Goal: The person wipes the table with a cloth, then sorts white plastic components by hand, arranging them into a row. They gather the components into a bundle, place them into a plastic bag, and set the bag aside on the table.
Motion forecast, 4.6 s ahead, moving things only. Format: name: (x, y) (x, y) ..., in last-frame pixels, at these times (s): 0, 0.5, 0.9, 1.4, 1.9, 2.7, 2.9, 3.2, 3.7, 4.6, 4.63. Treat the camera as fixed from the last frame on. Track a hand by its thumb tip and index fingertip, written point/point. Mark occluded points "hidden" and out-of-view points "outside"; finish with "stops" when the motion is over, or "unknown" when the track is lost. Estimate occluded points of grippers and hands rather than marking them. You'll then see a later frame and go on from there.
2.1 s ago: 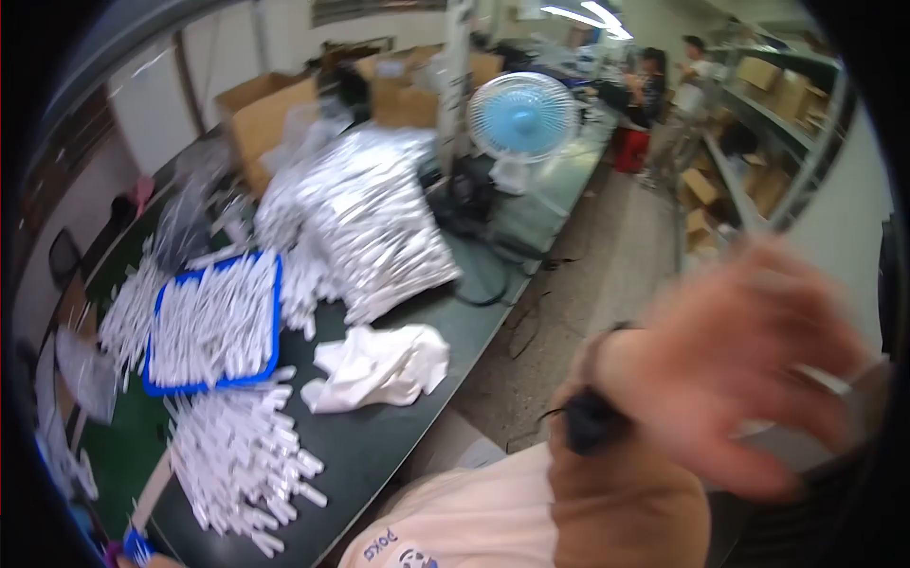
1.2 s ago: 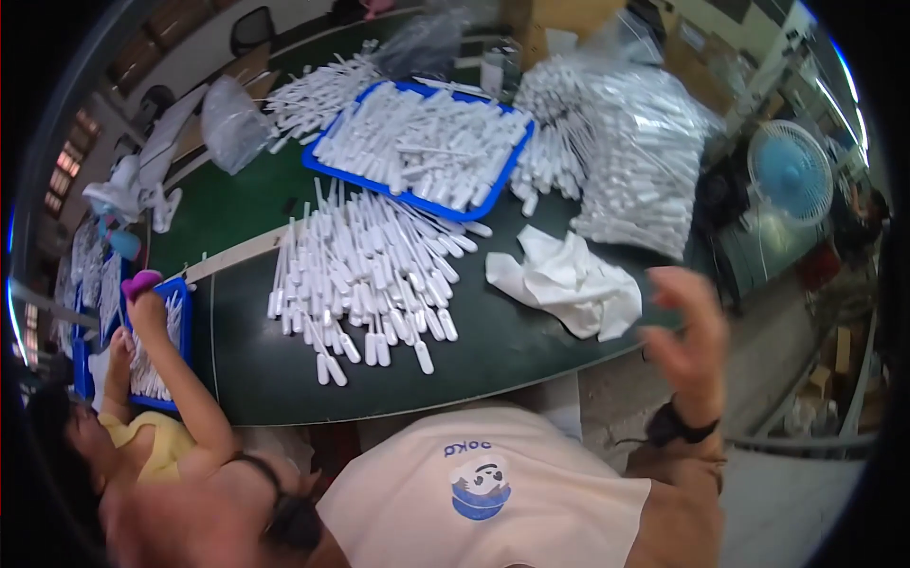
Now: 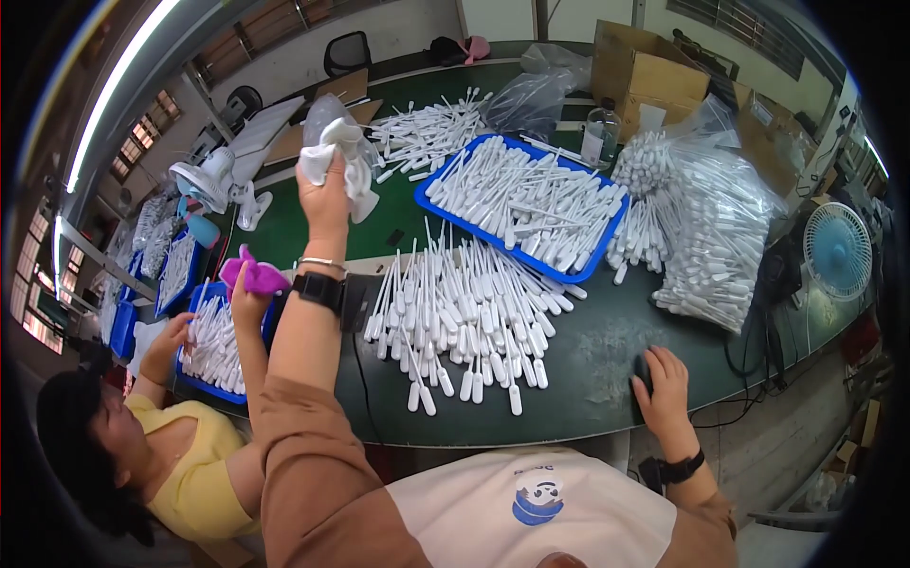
white cloth: (341, 159) (375, 201) (391, 184) (405, 161) (354, 157) (345, 202) stops
left hand: (341, 155)/(329, 149) (394, 224)/(375, 210) (417, 202)/(387, 188) (428, 162)/(401, 158) (346, 155)/(347, 156) (407, 390)/(379, 348) (429, 400)/(400, 366) (410, 405)/(391, 388) (411, 405)/(398, 393) (410, 419)/(397, 395) (410, 420)/(397, 396)
right hand: (638, 379)/(645, 355) (655, 392)/(656, 380) (661, 390)/(662, 379) (661, 399)/(663, 387) (658, 388)/(660, 377) (643, 388)/(643, 379) (646, 381)/(643, 377) (614, 390)/(612, 385) (621, 393)/(617, 385) (621, 433)/(610, 420) (620, 433)/(610, 420)

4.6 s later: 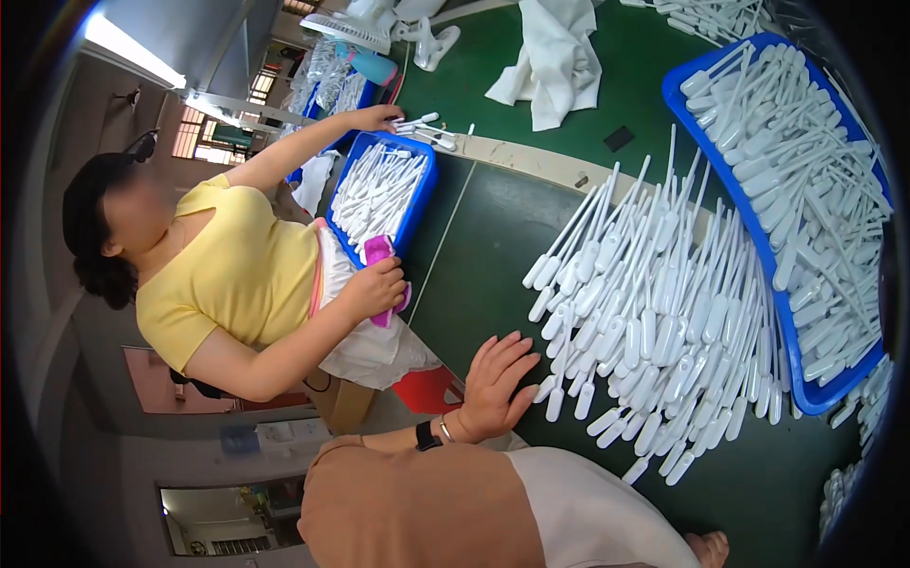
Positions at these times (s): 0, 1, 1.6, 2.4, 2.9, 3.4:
pile of white plastic components: (654, 310) (654, 310) (654, 310) (654, 297) (639, 301) (645, 284)
left hand: (535, 388)/(536, 355) (527, 391)/(526, 356) (612, 488)/(652, 476) (659, 481)/(692, 467) (655, 473)/(684, 462) (653, 461)/(677, 456)
right hand: (681, 548)/(688, 534) (677, 530)/(695, 520) (740, 409)/(790, 368) (743, 377)/(773, 336) unknown

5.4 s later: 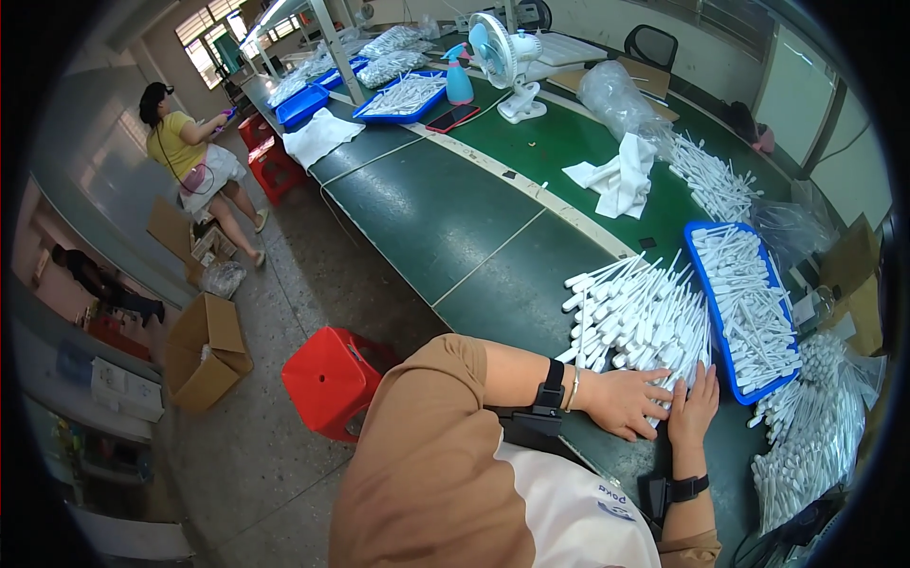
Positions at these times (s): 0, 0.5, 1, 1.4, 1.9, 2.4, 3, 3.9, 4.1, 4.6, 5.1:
pile of white plastic components: (637, 318) (638, 319) (639, 316) (642, 321) (643, 323) (629, 314) (632, 321) (614, 299) (612, 291) (594, 266) (599, 275)
left hand: (631, 442)/(647, 438) (632, 443)/(648, 439) (634, 441)/(648, 436) (631, 445)/(648, 442) (615, 426)/(636, 427) (596, 411)/(618, 413) (604, 433)/(629, 424) (618, 415)/(630, 407) (614, 406)/(626, 398) (605, 368)/(612, 365) (591, 355)/(600, 358)

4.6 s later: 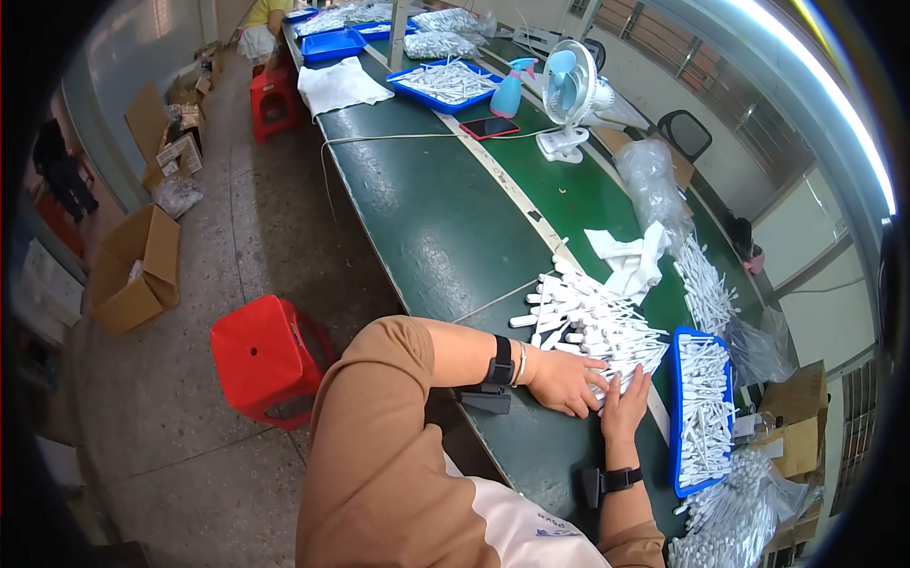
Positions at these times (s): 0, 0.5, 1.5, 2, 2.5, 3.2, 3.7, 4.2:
white plastic component: hidden hidden (628, 434) (631, 463) (635, 465) (628, 473) (623, 479) (623, 479)
white plastic component: hidden hidden (620, 432) (617, 444) (615, 454) (621, 464) stops
left hand: (573, 417)/(578, 416) (564, 402)/(571, 407) (558, 442)/(593, 410) (565, 448)/(595, 420) (574, 446)/(606, 423) (570, 453)/(587, 444) (631, 382)/(644, 369) (574, 426)/(603, 406)
right hand: (614, 382)/(641, 367) (614, 390)/(640, 376) (581, 479)/(617, 444) (569, 495)/(604, 462) (580, 481)/(611, 451) (596, 490)/(615, 469) (600, 481)/(624, 458) (597, 486)/(627, 456)

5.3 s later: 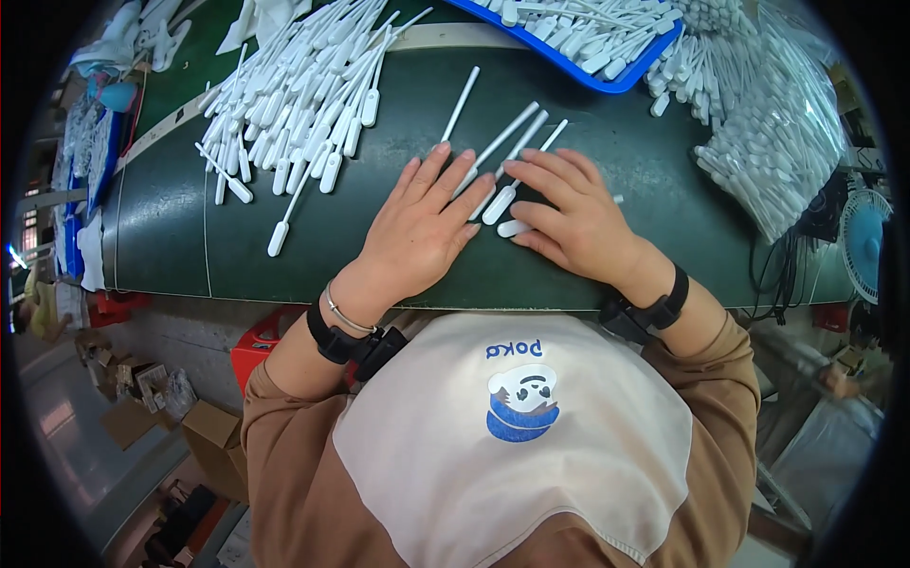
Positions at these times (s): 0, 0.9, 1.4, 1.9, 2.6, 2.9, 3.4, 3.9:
white plastic component: (520, 177) (515, 213) (525, 213) (512, 220) (542, 216) (542, 216) (542, 216) (533, 215)
white plastic component: (500, 168) (514, 192) (521, 204) (507, 200) stops
white plastic component: (486, 153) (510, 177) (524, 192) (513, 195) (529, 187) stops
white plastic component: (449, 128) (484, 131) (499, 161) stops
white plastic component: (290, 213) (290, 213) (283, 217) (486, 135) (493, 131) stops
left hand: (467, 227)/(484, 179) (490, 200)/(484, 167) (289, 236)/(273, 225) (461, 172)/(460, 149) (523, 255)/(510, 159) (526, 242)/(488, 136) (463, 241)/(466, 192) (469, 232)/(474, 195)
right hand: (530, 232)/(519, 205) (542, 235)/(532, 182) (540, 232)/(533, 183) (537, 238)/(530, 183) (538, 244)/(533, 220) (533, 242)/(535, 221) (531, 240)/(532, 215) (536, 233)/(532, 181)

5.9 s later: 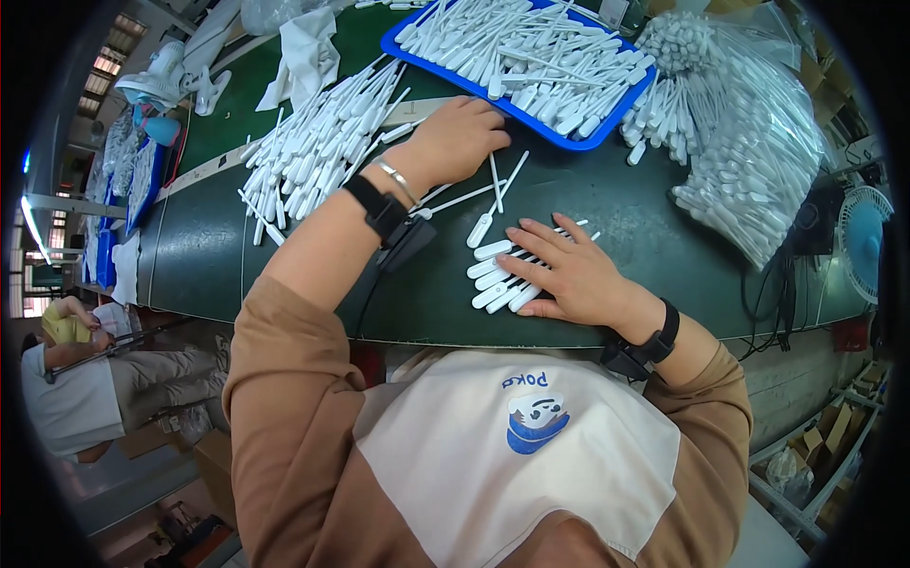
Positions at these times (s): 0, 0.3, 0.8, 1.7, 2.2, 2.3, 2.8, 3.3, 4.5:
white plastic component: (493, 168) (509, 159) (490, 200) hidden hidden hidden hidden hidden hidden
white plastic component: hidden hidden (444, 205) (444, 205) (444, 205) (444, 205) (444, 205) (444, 205) (455, 228)
left hand: (488, 145)/(506, 140) (479, 145)/(498, 140) (481, 220)/(473, 202) (457, 275)/(463, 265) (470, 302)/(475, 299) (471, 301)/(476, 298) (477, 302)/(482, 280) (476, 273)/(481, 248) (437, 238)/(441, 209)
right hand: (523, 309)/(502, 260) (520, 311)/(500, 261) (525, 311)/(504, 259) (551, 296)/(546, 281) (530, 315)/(525, 299) (530, 313)/(525, 295) (532, 315)/(529, 296) (525, 319)/(514, 250) (512, 327)/(491, 233)

